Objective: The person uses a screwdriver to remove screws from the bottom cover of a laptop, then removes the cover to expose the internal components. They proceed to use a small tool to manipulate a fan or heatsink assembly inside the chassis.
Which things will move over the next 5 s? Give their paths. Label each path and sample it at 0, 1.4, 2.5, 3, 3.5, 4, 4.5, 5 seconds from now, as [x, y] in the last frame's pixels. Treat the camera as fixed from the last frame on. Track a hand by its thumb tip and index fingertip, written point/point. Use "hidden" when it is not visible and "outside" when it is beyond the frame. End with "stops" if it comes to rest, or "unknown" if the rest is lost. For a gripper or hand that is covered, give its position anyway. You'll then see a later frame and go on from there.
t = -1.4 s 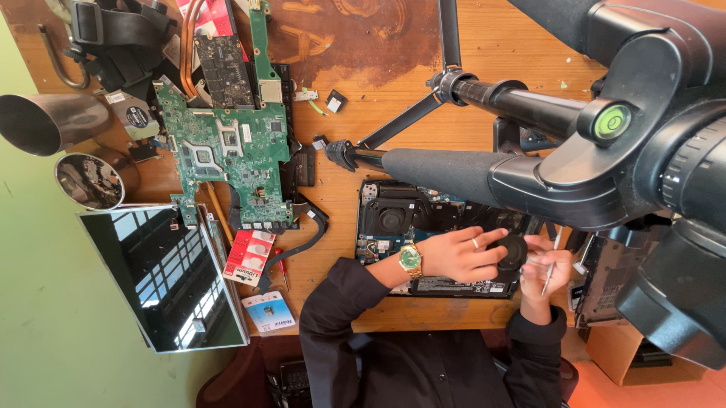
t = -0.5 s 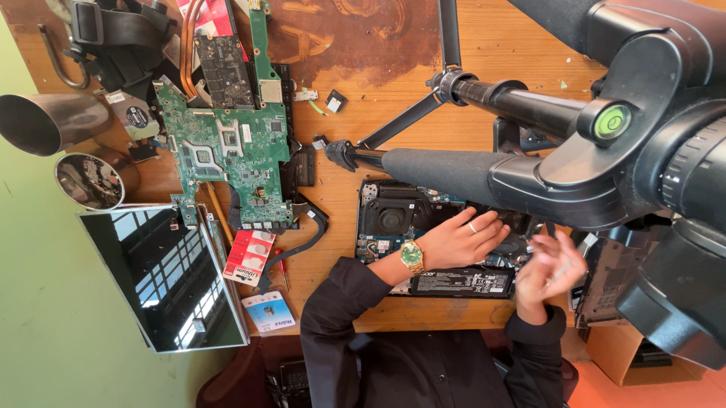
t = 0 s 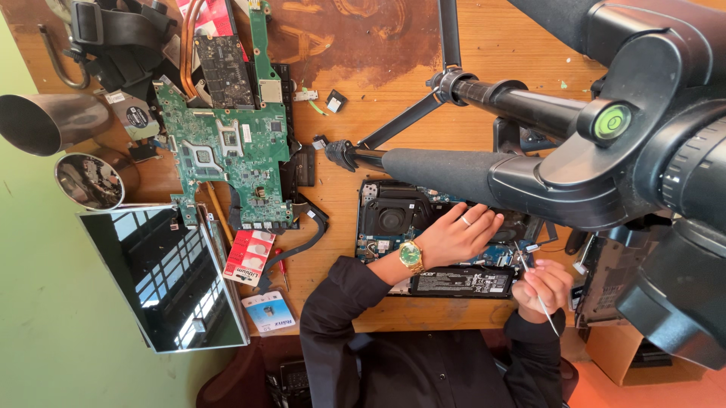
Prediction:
thin metal pry tool: [537, 290] [528, 281] [526, 286] [527, 281] [523, 283] [520, 280] [513, 277] [518, 285]
right hand: [526, 280]/[526, 270] [514, 272]/[518, 261] [514, 280]/[515, 265] [514, 275]/[516, 262] [512, 276]/[512, 261] [514, 279]/[513, 265] [506, 272]/[503, 260] [511, 277]/[505, 265]

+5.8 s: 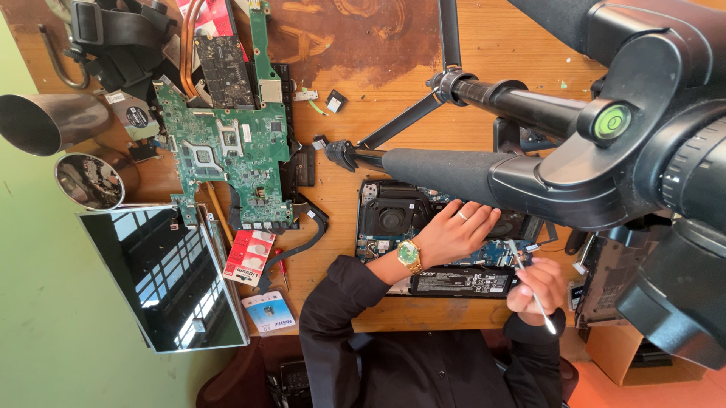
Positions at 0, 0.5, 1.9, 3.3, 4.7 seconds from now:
thin metal pry tool: [532, 287] [518, 282] [521, 279] [516, 276] [534, 295]
right hand: [525, 281]/[520, 268] [510, 275]/[510, 263] [513, 273]/[514, 259] [506, 274]/[510, 260] [523, 287]/[520, 271]

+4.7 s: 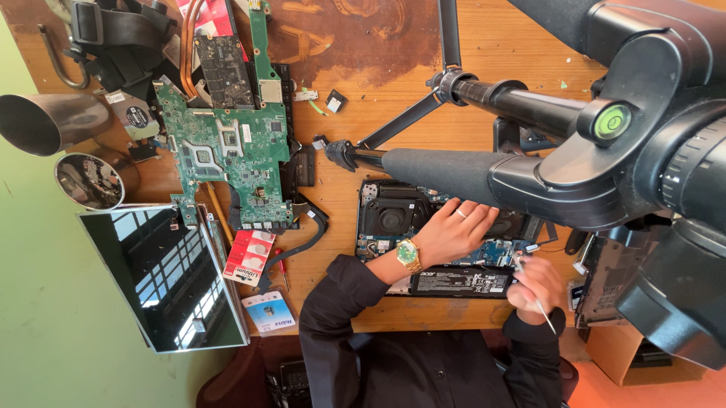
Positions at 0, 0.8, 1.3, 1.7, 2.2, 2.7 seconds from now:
black laptop cooling fan: [506, 223] [506, 223] [506, 223] [499, 250] [542, 252] [564, 248]
thin metal pry tool: [534, 295] [506, 267] [534, 270] [524, 254] [572, 269] [587, 266]
left hand: [479, 230]/[494, 207] [477, 230]/[492, 206] [479, 238]/[495, 209] [483, 265]/[499, 227] [483, 267]/[505, 221] [490, 238]/[498, 210]
right hand: [523, 287]/[520, 271] [495, 276]/[494, 255] [521, 276]/[521, 261] [478, 266]/[513, 258] [527, 264]/[559, 266] [547, 256]/[577, 263]

